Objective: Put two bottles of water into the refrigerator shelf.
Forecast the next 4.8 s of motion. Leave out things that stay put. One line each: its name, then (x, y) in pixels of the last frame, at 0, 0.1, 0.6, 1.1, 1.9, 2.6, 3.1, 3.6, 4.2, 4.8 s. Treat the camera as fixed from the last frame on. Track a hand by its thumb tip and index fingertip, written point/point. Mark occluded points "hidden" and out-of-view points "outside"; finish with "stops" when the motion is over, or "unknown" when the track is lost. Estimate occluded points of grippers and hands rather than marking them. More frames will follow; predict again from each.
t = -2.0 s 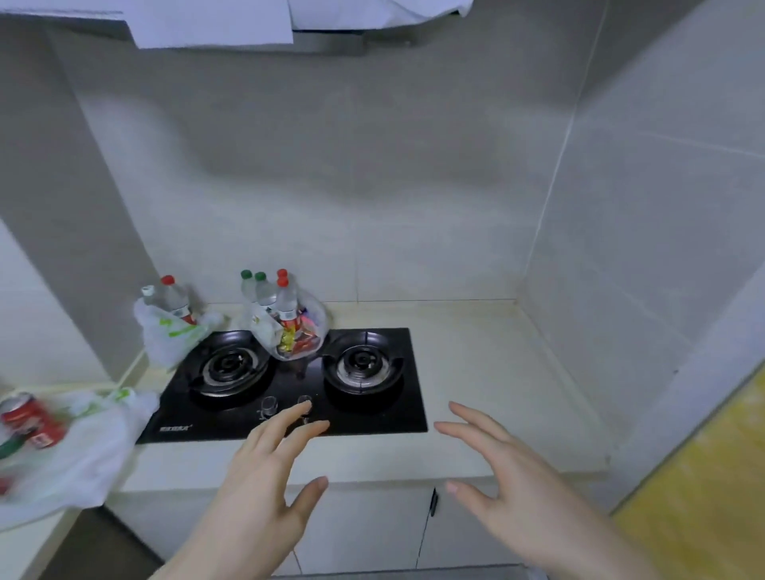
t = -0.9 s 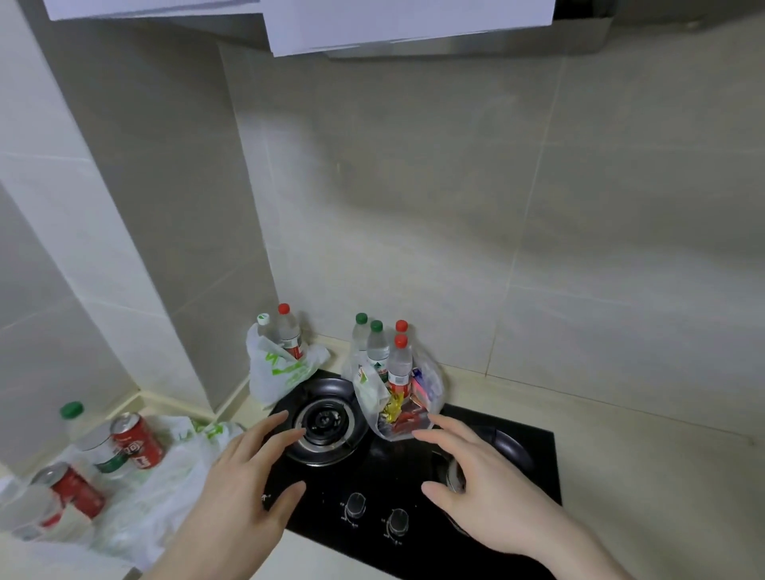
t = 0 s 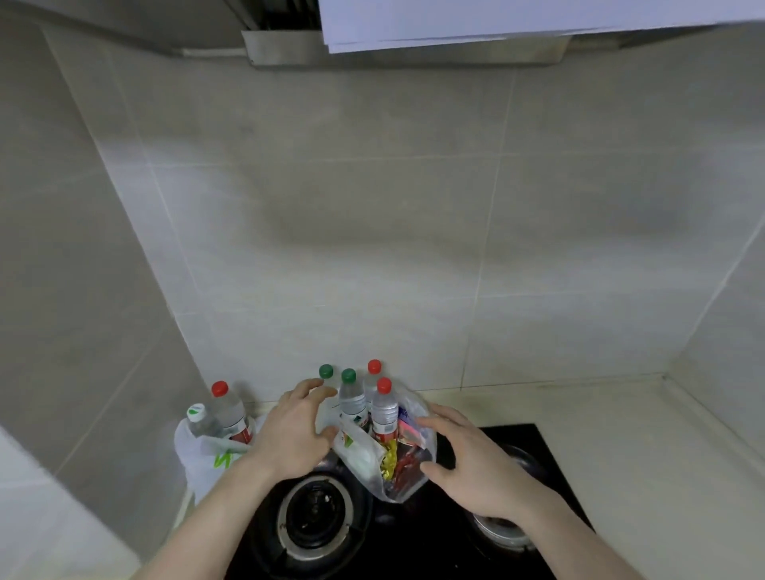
green-capped water bottle: (351, 401) (351, 401) (351, 401) (355, 402) (357, 406) (347, 381) (372, 430) (476, 497) outside hidden
red-capped water bottle: (385, 414) (385, 414) (385, 414) (380, 413) (383, 416) (399, 398) (439, 442) (564, 552) outside hidden
left hand: (335, 426)/(335, 388) (334, 419)/(334, 383) (342, 400)/(349, 372) (343, 388)/(351, 360) (340, 386)/(351, 378) (332, 358)/(347, 339) (366, 384)/(378, 362) (496, 453)/(516, 425) outside unknown
right hand: (421, 461)/(413, 414) (414, 456)/(406, 411) (393, 420)/(388, 383) (388, 411)/(379, 378) (396, 391)/(387, 385) (406, 368)/(397, 351) (457, 407)/(445, 384) (616, 521)/(606, 479) outside unknown

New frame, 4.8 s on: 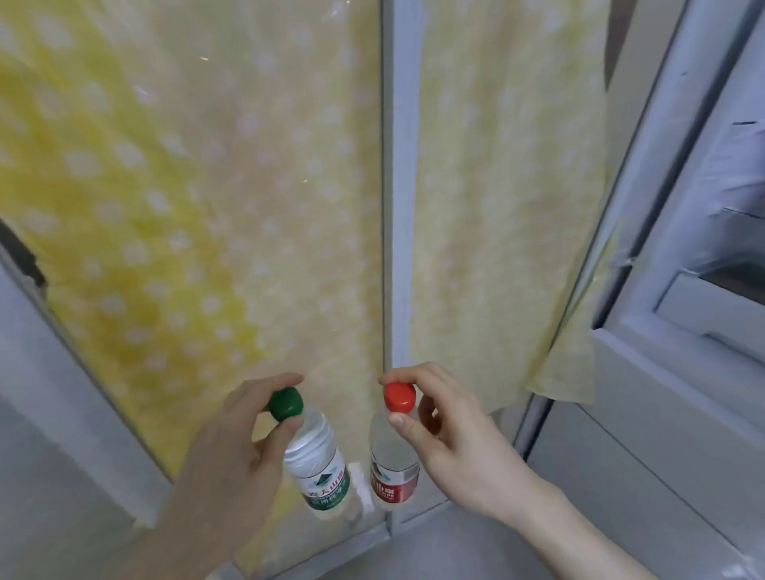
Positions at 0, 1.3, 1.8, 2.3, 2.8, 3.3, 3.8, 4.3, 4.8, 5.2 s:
green-capped water bottle: (313, 458) (641, 292) outside outside outside outside outside stops
red-capped water bottle: (394, 452) (731, 332) outside outside outside outside outside stops
left hand: (293, 419)/(308, 381) (633, 257)/(642, 238) (750, 192)/(750, 172) outside outside outside outside outside (763, 242)/outside (708, 248)/(725, 229)
right hand: (396, 412)/(382, 386) outside outside outside outside outside outside outside outside (763, 277)/outside

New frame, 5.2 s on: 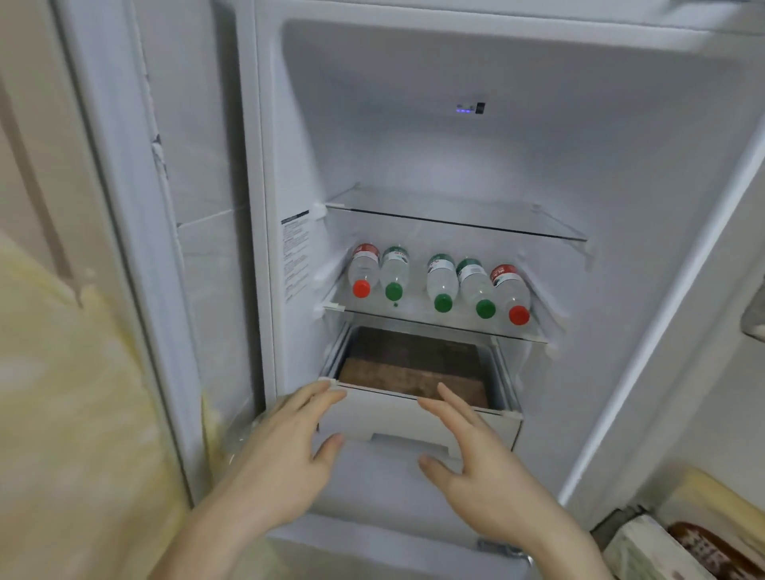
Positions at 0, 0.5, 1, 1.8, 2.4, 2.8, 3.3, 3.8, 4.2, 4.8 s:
left hand: (342, 425)/(347, 379) outside unknown
right hand: (418, 451)/(417, 392) outside unknown

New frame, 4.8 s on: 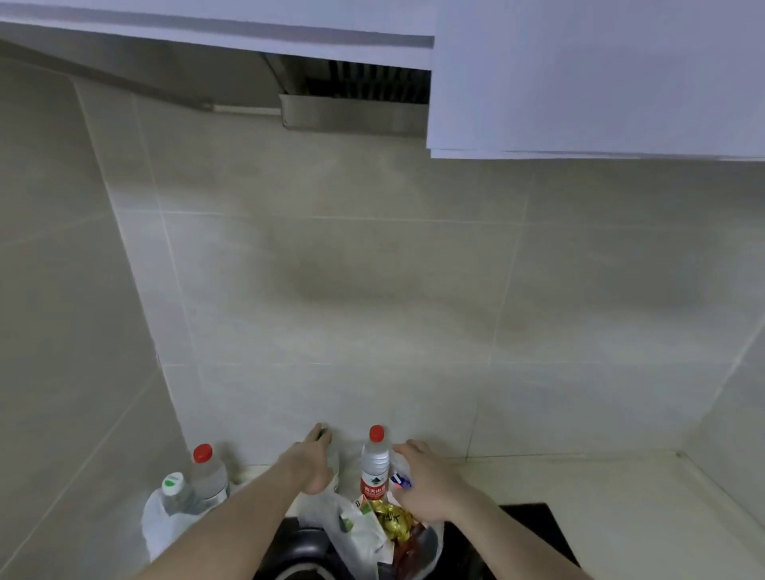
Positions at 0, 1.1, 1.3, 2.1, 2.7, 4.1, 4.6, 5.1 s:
green-capped water bottle: (331, 460) (337, 476) (336, 485) (324, 465) (371, 523) outside hidden hidden
red-capped water bottle: (375, 464) (378, 485) (385, 490) (396, 470) (490, 566) hidden hidden hidden
left hand: (328, 465)/(323, 424) (320, 461)/(327, 432) (314, 474)/(322, 439) (305, 432)/(289, 445) (350, 538)/(331, 544) unknown
right hand: (396, 487)/(393, 440) (371, 490)/(379, 472) (391, 495)/(400, 478) (424, 475)/(413, 488) outside unknown

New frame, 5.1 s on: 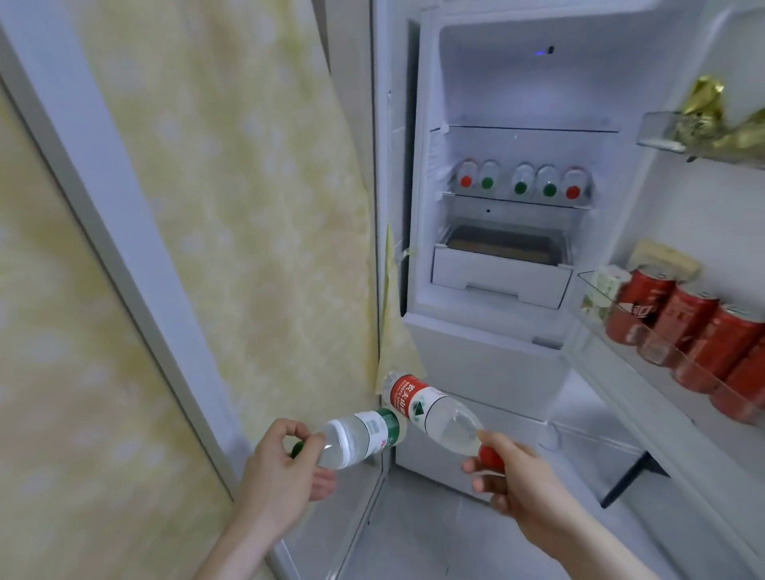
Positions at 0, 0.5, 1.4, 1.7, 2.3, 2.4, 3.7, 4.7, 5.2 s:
green-capped water bottle: (353, 438) (424, 325) (492, 174) (491, 145) (506, 112) (512, 105) (556, 100) stops
red-capped water bottle: (438, 415) (493, 313) (553, 171) (553, 144) (563, 112) (568, 108) (590, 102) (583, 100) (583, 100)
left hand: (323, 440)/(312, 443) (396, 325)/(394, 307) (463, 180)/(464, 172) (467, 153)/(469, 145) (487, 121)/(487, 112) (490, 115)/(491, 107) (564, 90)/(555, 92) (552, 111)/(557, 99) (492, 166)/(503, 153)
right hand: (476, 437)/(474, 453) (518, 339)/(516, 351) (569, 198)/(557, 203) (570, 171)/(560, 178) (578, 136)/(568, 144) (583, 131)/(572, 139) (608, 101)/(597, 114) (564, 152)/(570, 145) (531, 193)/(527, 188)

